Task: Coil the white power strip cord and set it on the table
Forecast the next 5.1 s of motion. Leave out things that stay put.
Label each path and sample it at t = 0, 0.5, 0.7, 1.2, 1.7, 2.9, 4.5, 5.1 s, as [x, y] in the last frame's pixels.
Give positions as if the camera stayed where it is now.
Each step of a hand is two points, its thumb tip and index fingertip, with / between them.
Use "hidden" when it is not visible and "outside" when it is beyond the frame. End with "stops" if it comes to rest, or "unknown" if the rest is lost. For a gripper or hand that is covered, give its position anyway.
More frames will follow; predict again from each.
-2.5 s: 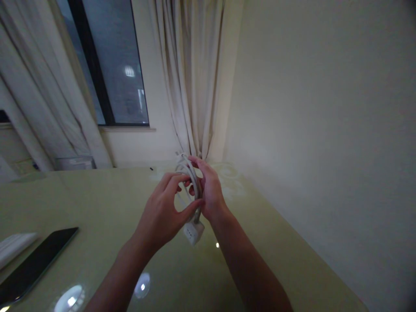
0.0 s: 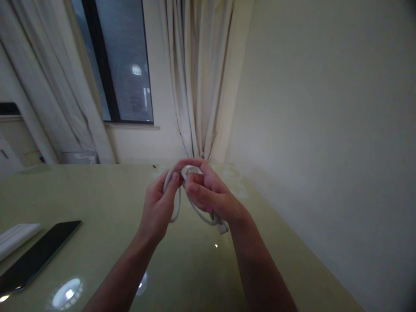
white power strip with cord: [220, 224] [188, 242] [213, 229] [206, 220] [211, 215] [207, 205] [238, 207] [250, 215]
left hand: [181, 173]/[185, 167] [151, 164]/[155, 157] [156, 164]/[159, 160] [174, 176]/[174, 184] [178, 174]/[178, 184] [135, 161]/[144, 167] [158, 140]/[166, 146] [118, 152]/[134, 152]
right hand: [188, 186]/[180, 167] [183, 172]/[192, 155] [193, 166]/[198, 157] [207, 161]/[209, 156] [204, 165]/[206, 158] [223, 159]/[224, 160] unknown

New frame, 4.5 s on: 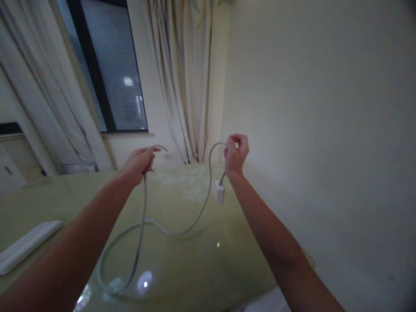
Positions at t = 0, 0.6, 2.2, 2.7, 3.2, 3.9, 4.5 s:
white power strip with cord: [219, 192] [225, 195] [184, 212] [183, 195] [179, 205] [132, 232] [152, 207]
left hand: [152, 146]/[159, 149] [124, 155]/[135, 155] [190, 228]/[189, 229] [179, 208]/[182, 210] [187, 222]/[183, 211] [180, 221]/[174, 217] [165, 206]/[165, 203]

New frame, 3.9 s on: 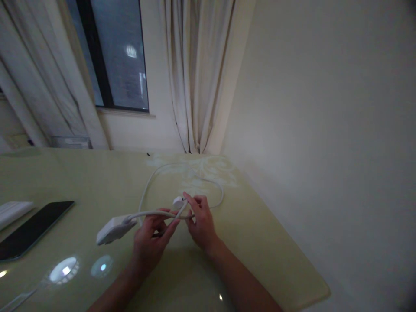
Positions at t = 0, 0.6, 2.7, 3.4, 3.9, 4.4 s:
white power strip with cord: [117, 228] [143, 201] [96, 127] [194, 152] [178, 139] [171, 213]
left hand: [176, 220]/[169, 214] [159, 201]/[160, 196] [122, 139]/[124, 135] [186, 167]/[189, 166] [185, 166]/[183, 163] [176, 161]/[171, 158]
right hand: [189, 215]/[184, 194] [182, 219]/[173, 214] [249, 158]/[247, 154] [186, 149]/[183, 160] [181, 155]/[175, 155] [180, 157]/[176, 150]

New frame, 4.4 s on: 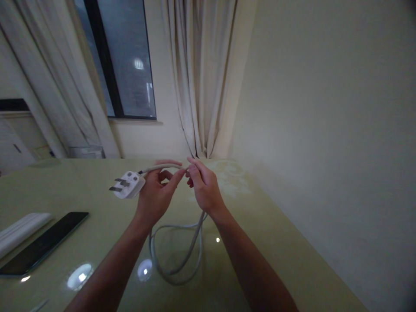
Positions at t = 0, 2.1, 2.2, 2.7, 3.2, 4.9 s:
white power strip with cord: [182, 227] [304, 165] [318, 174] [315, 172] [275, 146] [261, 172]
right hand: [190, 165]/[184, 158] [265, 145]/[255, 162] [279, 145]/[265, 163] [287, 145]/[268, 167] [254, 141]/[240, 158] [224, 154]/[209, 163]

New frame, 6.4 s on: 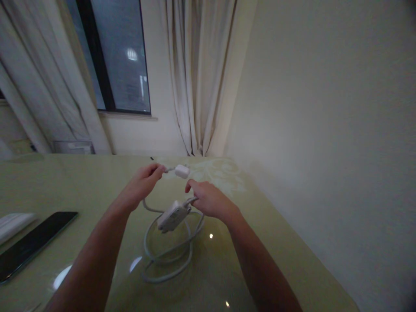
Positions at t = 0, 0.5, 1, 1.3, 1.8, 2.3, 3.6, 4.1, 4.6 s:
white power strip with cord: [172, 217] [165, 233] [170, 221] [172, 224] [170, 230] [169, 237] [142, 217] [157, 223] [171, 220]
left hand: [166, 166]/[164, 174] [180, 185]/[183, 180] [161, 207]/[160, 213] [167, 215]/[164, 213] [174, 219]/[173, 215] [174, 230]/[173, 216] [148, 210]/[143, 212] [159, 210]/[162, 215] [181, 221]/[180, 218]
right hand: [192, 199]/[187, 191] [177, 218]/[171, 212] [184, 223]/[183, 222] [185, 232]/[184, 231] [179, 240]/[176, 241] [195, 218]/[192, 215] [203, 208]/[202, 209] [190, 221]/[189, 220] [175, 234]/[179, 232]

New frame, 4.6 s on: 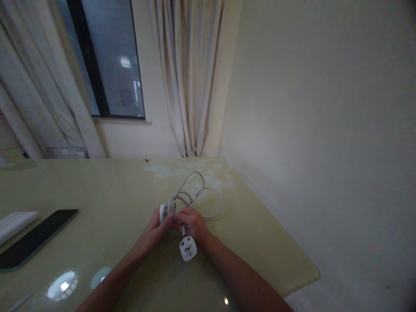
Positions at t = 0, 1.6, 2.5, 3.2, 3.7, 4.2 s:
white power strip with cord: [164, 213] [148, 211] [162, 230] [167, 227] [170, 226] [175, 209]
left hand: [173, 212]/[173, 212] [173, 218]/[177, 221] [104, 203]/[105, 198] [163, 222]/[168, 226] [170, 219]/[169, 219] [175, 222]/[180, 214]
right hand: [169, 225]/[172, 224] [169, 232]/[172, 223] [199, 198]/[201, 199] [205, 191]/[199, 198] [183, 214]/[182, 213] [178, 221]/[174, 216]

